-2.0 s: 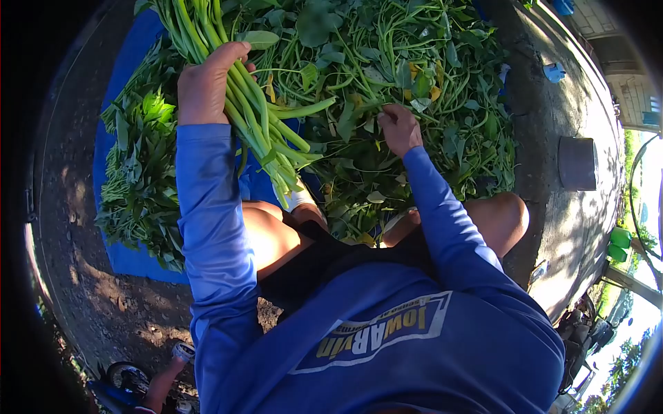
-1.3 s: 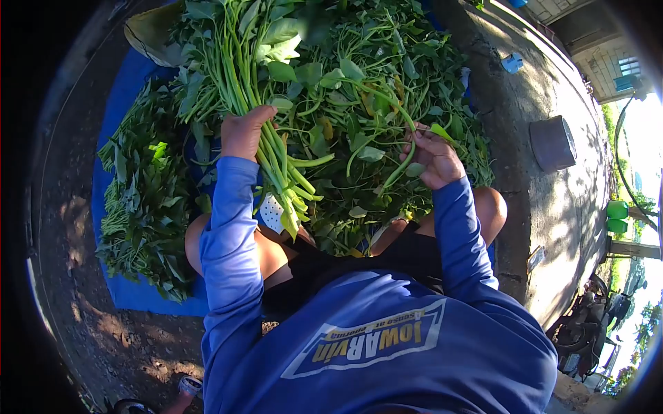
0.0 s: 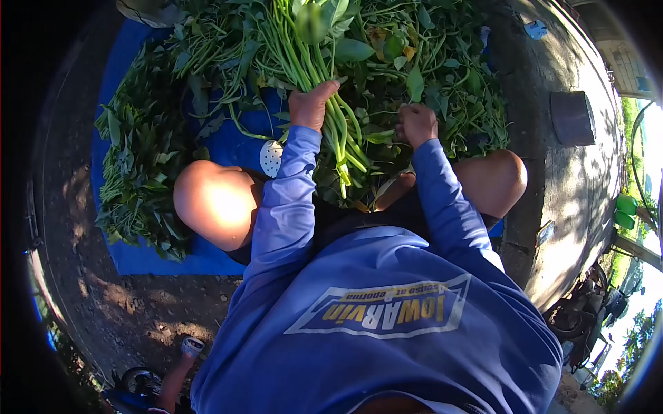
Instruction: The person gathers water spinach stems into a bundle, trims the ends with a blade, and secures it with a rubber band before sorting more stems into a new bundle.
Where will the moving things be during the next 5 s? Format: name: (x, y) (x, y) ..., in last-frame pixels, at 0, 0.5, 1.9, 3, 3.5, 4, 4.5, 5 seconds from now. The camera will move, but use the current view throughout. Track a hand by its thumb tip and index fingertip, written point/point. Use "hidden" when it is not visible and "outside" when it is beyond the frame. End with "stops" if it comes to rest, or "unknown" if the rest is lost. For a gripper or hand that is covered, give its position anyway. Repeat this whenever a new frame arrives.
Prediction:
bundle of water spinach: (308, 70) (293, 67) (135, 50) (131, 54) (124, 64) (136, 49) (143, 51) (153, 58)
handful of water spinach stems: hidden hidden outside outside outside outside (357, 22) (356, 36)
left hand: (335, 80)/(330, 78) (313, 75)/(314, 78) (155, 36)/(158, 42) (148, 44)/(158, 52) (141, 53)/(149, 61) (148, 41)/(160, 49) (156, 42)/(166, 49) (169, 47)/(178, 56)
right hand: (401, 106)/(398, 112) (373, 155)/(366, 137) (312, 35)/(331, 10) (363, 28)/(395, 3) (378, 29)/(402, 6) outside (387, 79)/(412, 36) (373, 75)/(377, 64)

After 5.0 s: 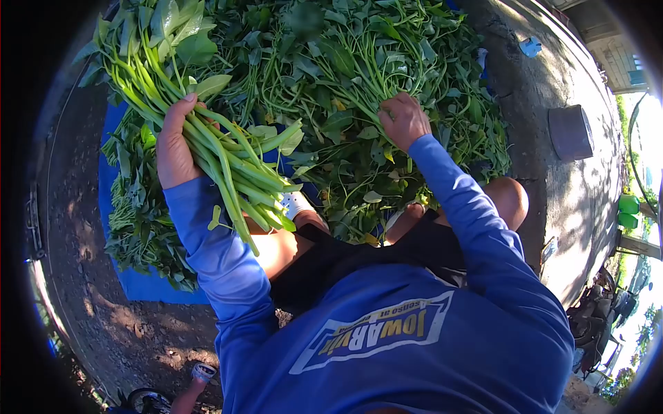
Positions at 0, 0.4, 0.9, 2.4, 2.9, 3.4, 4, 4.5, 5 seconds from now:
bundle of water spinach: (171, 103) (192, 90) (211, 87) (346, 116) (339, 119) (277, 94) (254, 113) (284, 105) (304, 104)
water spinach stem with yellow leaf: hidden (378, 90) (462, 63) (375, 132) (367, 135) hidden hidden hidden hidden
leafy water spinach stem: hidden hidden hidden hidden hidden hidden (354, 83) (422, 72) (428, 62)
left hand: (188, 94)/(196, 103) (209, 88)/(219, 98) (237, 92)/(242, 100) (368, 135)/(370, 138) (363, 144)/(357, 137) (303, 109)/(297, 102) (287, 122)/(273, 118) (315, 118)/(303, 108) (335, 127)/(325, 115)
right hand: (382, 117)/(385, 104) (385, 95)/(383, 89) (487, 90)/(476, 83) (380, 163)/(379, 158) (373, 167)/(369, 165) (474, 143)/(492, 136) (357, 102)/(360, 101) (448, 85)/(444, 72) (444, 94)/(446, 93)

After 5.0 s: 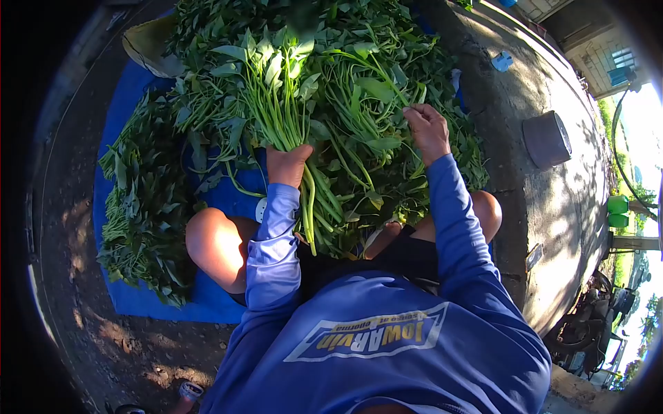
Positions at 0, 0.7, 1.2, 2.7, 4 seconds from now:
bundle of water spinach: (282, 126) (309, 132) (307, 140) (280, 121) (298, 131)
leafy water spinach stem: (392, 83) (329, 121) (321, 133) hidden hidden
long water spinach stem: hidden hidden hidden (427, 71) (411, 78)
left hand: (308, 146)/(300, 136) (328, 152)/(315, 143) (331, 157)/(323, 159) (307, 143)/(305, 142) (324, 147)/(322, 146)
right hand: (406, 111)/(410, 110) (338, 146)/(337, 142) (331, 168)/(328, 163) (456, 72)/(455, 67) (432, 109)/(433, 97)

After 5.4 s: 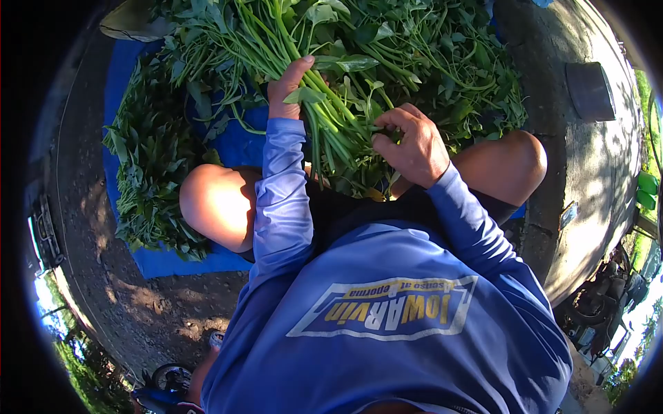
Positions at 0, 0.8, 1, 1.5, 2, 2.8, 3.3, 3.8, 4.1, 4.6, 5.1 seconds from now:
bundle of water spinach: (282, 60) (265, 55) (252, 58) (258, 63) (275, 56) (240, 66) (256, 65) (280, 51) (278, 57) (293, 61) (303, 76)
long branching water spinach stem: hidden hidden hidden hidden hidden hidden (465, 79) (550, 19) (551, 18) outside (327, 52)
left hand: (306, 58)/(310, 63) (290, 51)/(294, 55) (277, 53)/(285, 59) (275, 57)/(291, 67) (304, 62)/(307, 70) (262, 57)/(269, 63) (281, 59)/(284, 69) (305, 57)/(311, 65) (307, 61)/(313, 67) (323, 67)/(326, 72) (330, 81)/(341, 87)
right hand: (382, 140)/(381, 127) (394, 144)/(400, 143) (469, 103)/(472, 96) (384, 181)/(381, 172) (328, 125)/(336, 108) (455, 84)/(459, 77) (472, 92)/(472, 85) (578, 42)/(567, 28) (575, 56)/(564, 53) (515, 32)/(514, 18) (363, 100)/(365, 86)

